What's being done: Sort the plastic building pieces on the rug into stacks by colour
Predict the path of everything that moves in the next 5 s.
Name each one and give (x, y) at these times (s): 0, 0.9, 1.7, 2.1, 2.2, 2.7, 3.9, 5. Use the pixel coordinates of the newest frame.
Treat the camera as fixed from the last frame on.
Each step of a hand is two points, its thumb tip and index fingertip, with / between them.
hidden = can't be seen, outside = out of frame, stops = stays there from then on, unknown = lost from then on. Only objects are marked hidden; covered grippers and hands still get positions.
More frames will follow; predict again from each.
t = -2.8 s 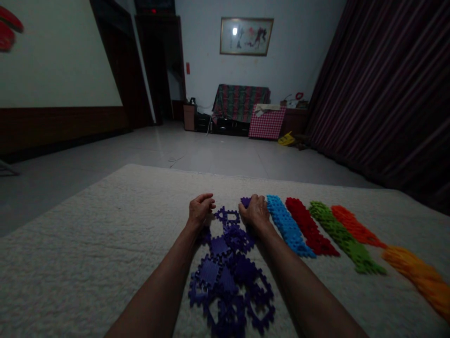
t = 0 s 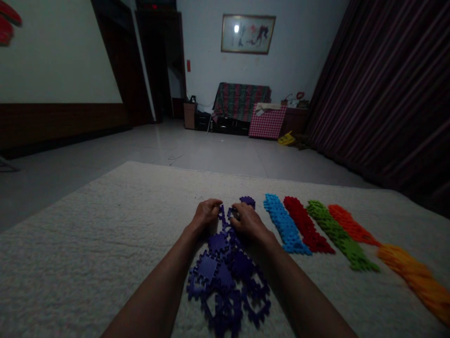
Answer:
purple square frame piece: (232, 214) (245, 200) (246, 201) (247, 202) (246, 202) (247, 202) (234, 216) (234, 216)
right hand: (234, 218)/(232, 208) (249, 209)/(240, 194) (252, 210)/(241, 197) (253, 215)/(239, 198) (253, 213)/(239, 198) (249, 209)/(243, 202) (250, 206)/(243, 195) (253, 208)/(246, 198)

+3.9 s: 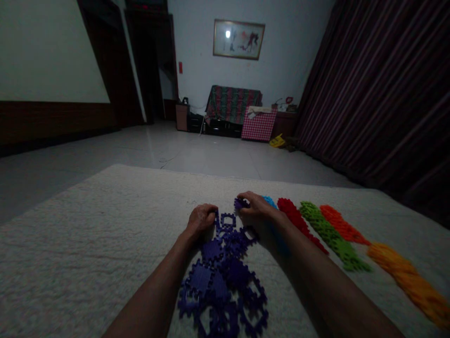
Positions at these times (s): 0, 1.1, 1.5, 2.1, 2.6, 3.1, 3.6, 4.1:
purple square frame piece: (228, 221) (228, 221) (228, 221) (228, 221) (226, 220) (225, 219) (244, 202) (244, 205)
right hand: (245, 209)/(237, 198) (248, 211)/(240, 201) (248, 213)/(239, 199) (240, 220)/(231, 206) (230, 226)/(225, 216) (228, 223)/(221, 215) (245, 207)/(240, 193) (247, 211)/(241, 196)

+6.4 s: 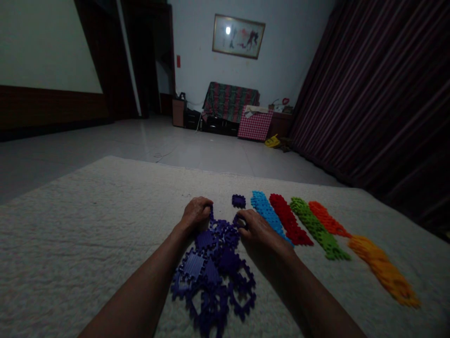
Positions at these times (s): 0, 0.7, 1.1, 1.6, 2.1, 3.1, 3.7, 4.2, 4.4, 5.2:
purple square piece with cut-out: (240, 223) (239, 196) (239, 197) hidden hidden hidden hidden hidden hidden hidden
purple open square piece: hidden hidden hidden hidden (221, 231) (236, 213) (236, 224) (241, 197) (240, 195) hidden
right hand: (242, 228)/(235, 215) (242, 202)/(236, 190) (242, 206)/(236, 195) (232, 235)/(227, 225) (224, 237)/(217, 227) (238, 217)/(232, 215) (236, 231)/(234, 216) (238, 198)/(245, 194) (237, 194)/(246, 192) (233, 211)/(235, 205)

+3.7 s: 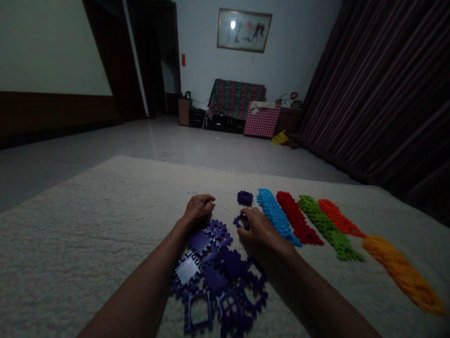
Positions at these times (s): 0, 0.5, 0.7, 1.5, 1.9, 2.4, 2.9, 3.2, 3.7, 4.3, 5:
purple open square piece: (241, 222) (246, 194) (246, 192) hidden hidden hidden hidden hidden hidden hidden hidden
purple window square piece: hidden hidden hidden (219, 230) (219, 229) (238, 219) (240, 217) (246, 192) (243, 192) hidden hidden
purple window square piece: hidden hidden hidden hidden hidden (222, 237) (222, 237) (222, 237) (222, 237) (222, 236) (232, 224)
right hand: (241, 228)/(239, 213) (244, 195)/(251, 191) (242, 191)/(252, 190) (238, 208)/(240, 202) (218, 238)/(217, 228) (241, 224)/(236, 211) (245, 222)/(238, 209) (251, 199)/(246, 185) (247, 207)/(239, 200) (233, 244)/(214, 232) (231, 232)/(228, 214)

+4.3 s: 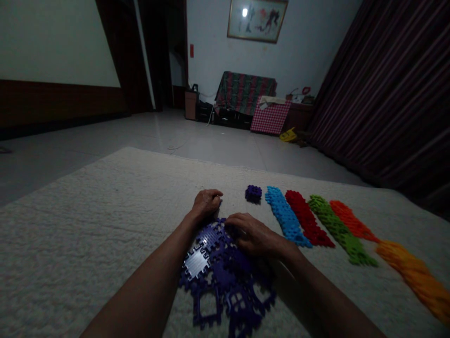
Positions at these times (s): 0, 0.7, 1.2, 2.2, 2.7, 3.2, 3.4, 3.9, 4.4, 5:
purple window square piece: (230, 232) (240, 220) (253, 193) (252, 193) hidden hidden hidden hidden hidden hidden
purple solid square piece: (208, 236) (208, 236) (208, 236) (208, 236) (208, 236) (208, 236) (208, 236) (212, 233) (242, 218) (249, 208)
left hand: (217, 198)/(222, 195) (217, 198)/(222, 196) (217, 198)/(223, 196) (218, 198)/(223, 196) (216, 196)/(220, 192) (215, 192)/(217, 187) (215, 194)/(218, 187) (215, 193)/(218, 187) (217, 196)/(222, 193) (219, 198)/(223, 194)
right hand: (241, 241)/(222, 227) (239, 228)/(236, 211) (249, 198)/(254, 188) (247, 199)/(257, 188) (248, 212)/(243, 209) (225, 226)/(217, 222) (230, 227)/(221, 217) (218, 242)/(212, 224) (242, 224)/(243, 208) (246, 212)/(249, 203)

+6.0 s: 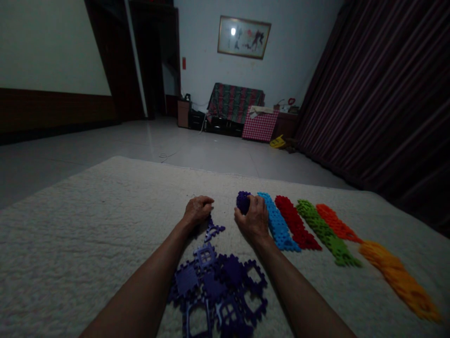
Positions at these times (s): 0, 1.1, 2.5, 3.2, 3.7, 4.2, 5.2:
purple toothed square piece: hidden hidden (240, 232) (242, 207) stops
purple square piece with heart cut-out: (254, 274) (254, 274) (254, 274) (254, 274) (254, 274) (254, 274) (247, 229)
right hand: (239, 208)/(247, 197) (232, 223)/(227, 222) (237, 233)/(240, 221) (247, 218)/(241, 201) (246, 220)/(239, 204) (253, 237)/(249, 233) (250, 235)/(248, 218)

